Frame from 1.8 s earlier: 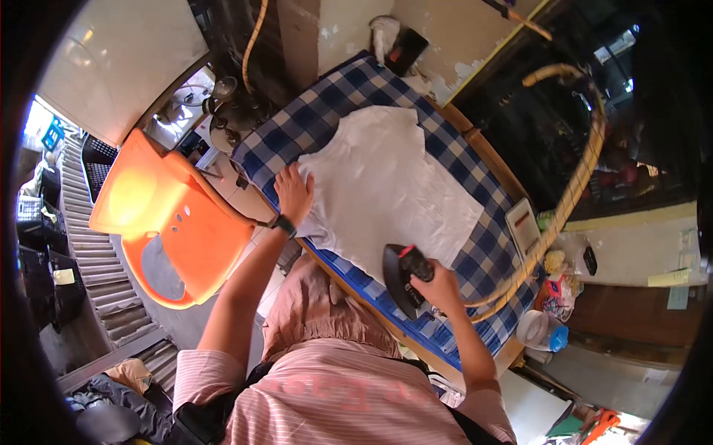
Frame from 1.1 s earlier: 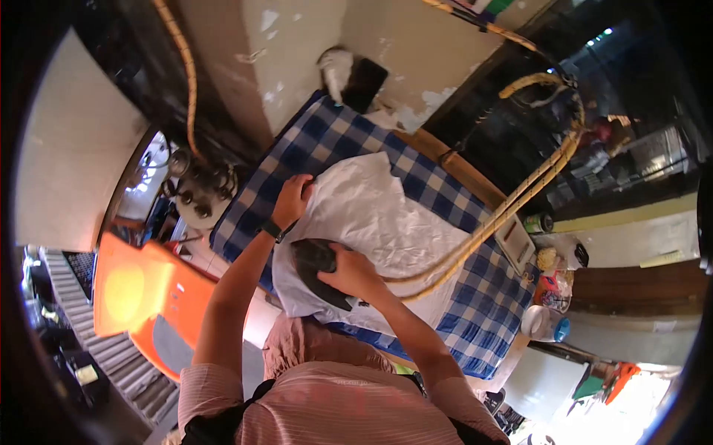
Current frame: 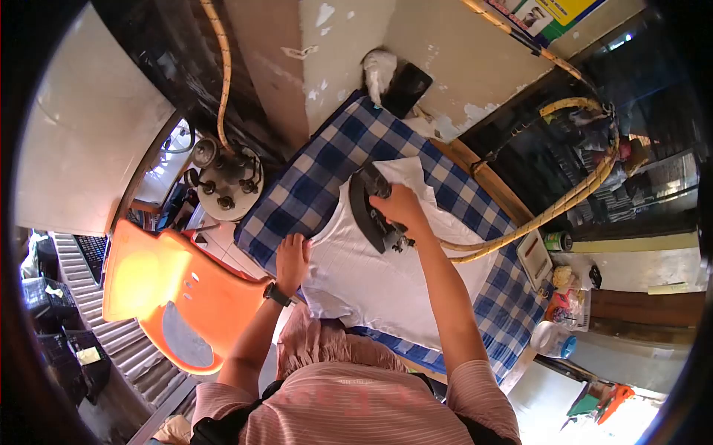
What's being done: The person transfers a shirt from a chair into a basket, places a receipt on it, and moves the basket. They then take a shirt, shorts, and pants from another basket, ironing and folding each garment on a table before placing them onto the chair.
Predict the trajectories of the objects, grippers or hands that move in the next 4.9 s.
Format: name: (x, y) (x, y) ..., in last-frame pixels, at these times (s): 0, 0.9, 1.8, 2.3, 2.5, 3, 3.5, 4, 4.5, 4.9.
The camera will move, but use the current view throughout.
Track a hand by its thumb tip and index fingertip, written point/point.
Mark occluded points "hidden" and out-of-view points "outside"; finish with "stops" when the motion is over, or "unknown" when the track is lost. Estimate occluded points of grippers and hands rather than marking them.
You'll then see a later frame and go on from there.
white t-shirt: (384, 265) (400, 266) (421, 254) (412, 277) (411, 277) (404, 281) (392, 254) (391, 264) (411, 267) (407, 281)
black steam iron: (371, 207) (498, 312) (502, 318) (502, 318) (502, 318) (502, 313) (365, 306) (464, 288) (525, 307) (525, 307)
left hand: (312, 239)/(304, 235) (305, 289)/(301, 287) (345, 244)/(330, 239) (329, 257)/(319, 250) (358, 277)/(354, 270) (391, 302)/(395, 278) (299, 265)/(294, 265) (296, 258)/(289, 252) (389, 187)/(385, 170) (381, 225)/(378, 212)
right hand: (372, 199)/(384, 199) (513, 301)/(514, 308) (471, 304)/(478, 298) (455, 330)/(463, 318) (500, 328)/(518, 316) (505, 309)/(509, 298) (364, 301)/(376, 279) (467, 272)/(473, 274) (504, 278)/(506, 273) (484, 298)/(486, 296)

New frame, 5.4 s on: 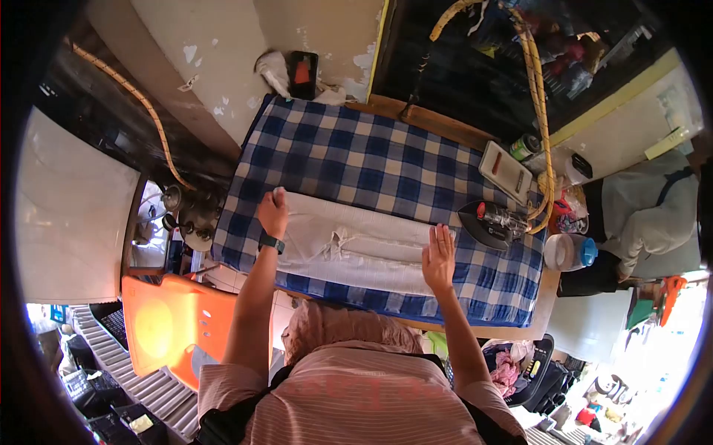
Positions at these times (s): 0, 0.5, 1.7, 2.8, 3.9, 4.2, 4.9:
white t-shirt: (354, 243) (352, 243) (350, 244) (306, 236) (380, 262) (376, 268) (370, 270)
black steam iron: (490, 224) (487, 225) (393, 233) (459, 251) (487, 254) (483, 253) (358, 271)
left hand: (286, 187)/(277, 194) (326, 223)/(323, 205) (280, 191)/(273, 189) (289, 212)/(313, 212) (351, 245)/(354, 231) (340, 258)/(325, 243) (312, 217)/(311, 213)
right hand: (429, 246)/(433, 230) (499, 223)/(503, 198) (404, 226)/(410, 211) (332, 226)/(334, 205) (505, 248)/(514, 224) (495, 244)/(490, 222) (364, 263)/(374, 248)

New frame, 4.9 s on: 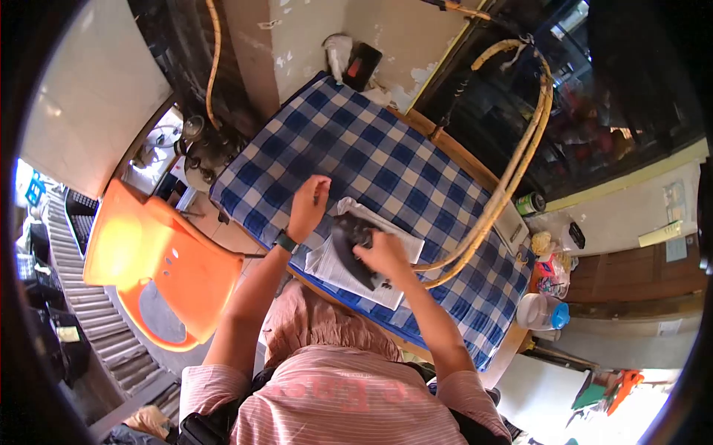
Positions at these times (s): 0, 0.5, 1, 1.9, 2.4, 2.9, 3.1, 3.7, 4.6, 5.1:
white t-shirt: (362, 256) (369, 253) (385, 235) (374, 271) (367, 270) (369, 282) (370, 258) (373, 268) (242, 339) (177, 300)
black steam iron: (354, 249) (468, 271) (468, 271) (459, 272) (401, 231) (350, 242) (354, 293) (468, 268) stops
left hand: (329, 186)/(329, 182) (361, 210)/(358, 202) (373, 233)/(378, 214) (329, 304)/(326, 301) (330, 305)/(328, 306) (327, 310)/(322, 307) (324, 309)/(318, 304) (343, 295)/(339, 289) (210, 347)/(214, 335) (180, 330)/(174, 322)
right hand: (360, 246)/(373, 238) (436, 260)/(453, 263) (397, 261)/(403, 256) (463, 265)/(466, 265) (401, 223)/(408, 230) (343, 244)/(356, 236) (355, 293)/(361, 271) (458, 280)/(474, 277) (255, 328)/(262, 323) (188, 295)/(189, 292)

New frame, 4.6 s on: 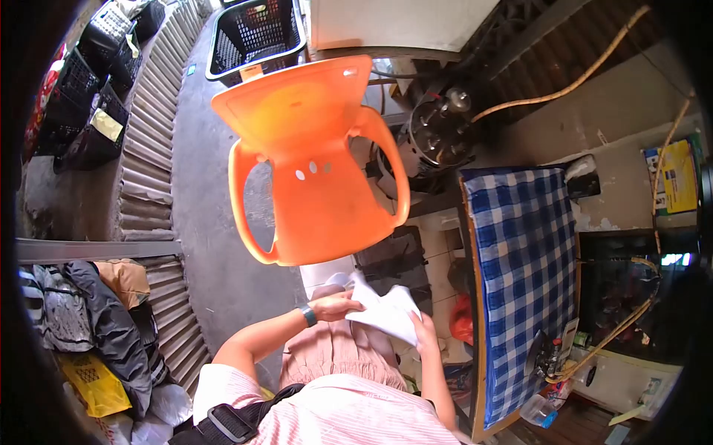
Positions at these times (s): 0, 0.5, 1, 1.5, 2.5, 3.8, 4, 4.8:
white t-shirt: (384, 310) (314, 217) (341, 215) stops
pink patterned shorts: outside outside outside outside (436, 392) (513, 253) (521, 250) (590, 287)
left hand: (365, 304)/(373, 295) (302, 252)/(292, 235) (305, 304)/(306, 296) (407, 333)/(407, 329) (476, 432)/(475, 424) (522, 318)/(528, 305) (548, 298)/(550, 290) (659, 267)/(657, 270)
right hand: (409, 310)/(408, 307) (349, 229)/(350, 227) (407, 358)/(407, 357) (423, 419)/(426, 419) outside (553, 335)/(563, 333) (547, 323)/(556, 318) (638, 361)/(640, 353)

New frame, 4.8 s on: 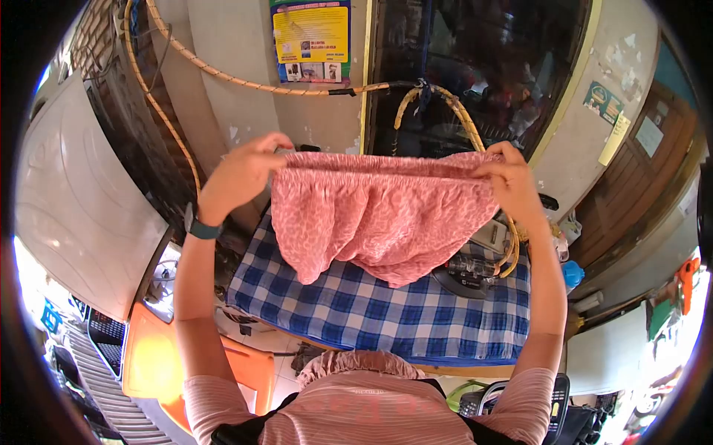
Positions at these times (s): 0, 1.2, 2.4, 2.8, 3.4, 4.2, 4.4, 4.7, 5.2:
pink patterned shorts: (379, 217) (457, 209) hidden (353, 248) (347, 264) (350, 269) (353, 280) (369, 267) (363, 263)
left hand: (274, 164)/(281, 165) (353, 78)/(359, 63) unknown
right hand: (495, 174)/(482, 169) (556, 191)/(563, 172) unknown

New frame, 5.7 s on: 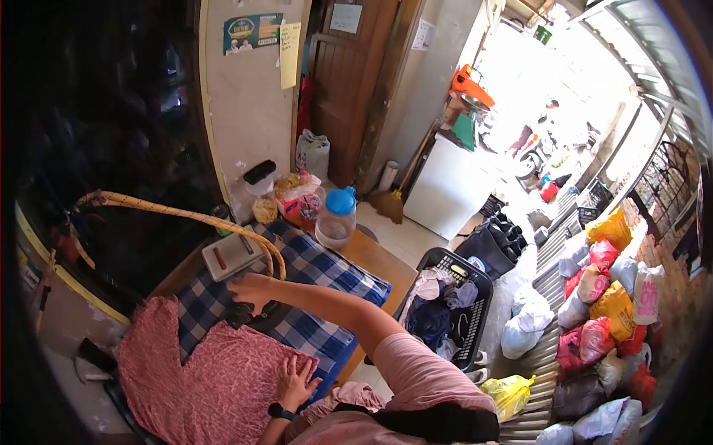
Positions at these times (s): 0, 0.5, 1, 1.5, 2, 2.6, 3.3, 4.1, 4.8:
black steam iron: (252, 310) (263, 307) (268, 391) (288, 358) (292, 354) (293, 354) (288, 361) (257, 433) (259, 372)
pink patterned shorts: (206, 380) (207, 377) (199, 389) (207, 394) (209, 386) (212, 384) (202, 397) (189, 410) (189, 404)
left hand: (321, 379)/(311, 358) (291, 397)/(273, 380) (246, 431)/(223, 430) (249, 440)/(229, 437) (290, 426)/(278, 413) (274, 434)/(264, 424) outside outside outside
right hand: (255, 308)/(239, 295) (257, 309)/(264, 304) (266, 400)/(267, 395) (286, 362)/(290, 355) (291, 354)/(296, 345) (292, 354)/(298, 347) (283, 370)/(273, 350) outside/(235, 436) (242, 377)/(245, 367)

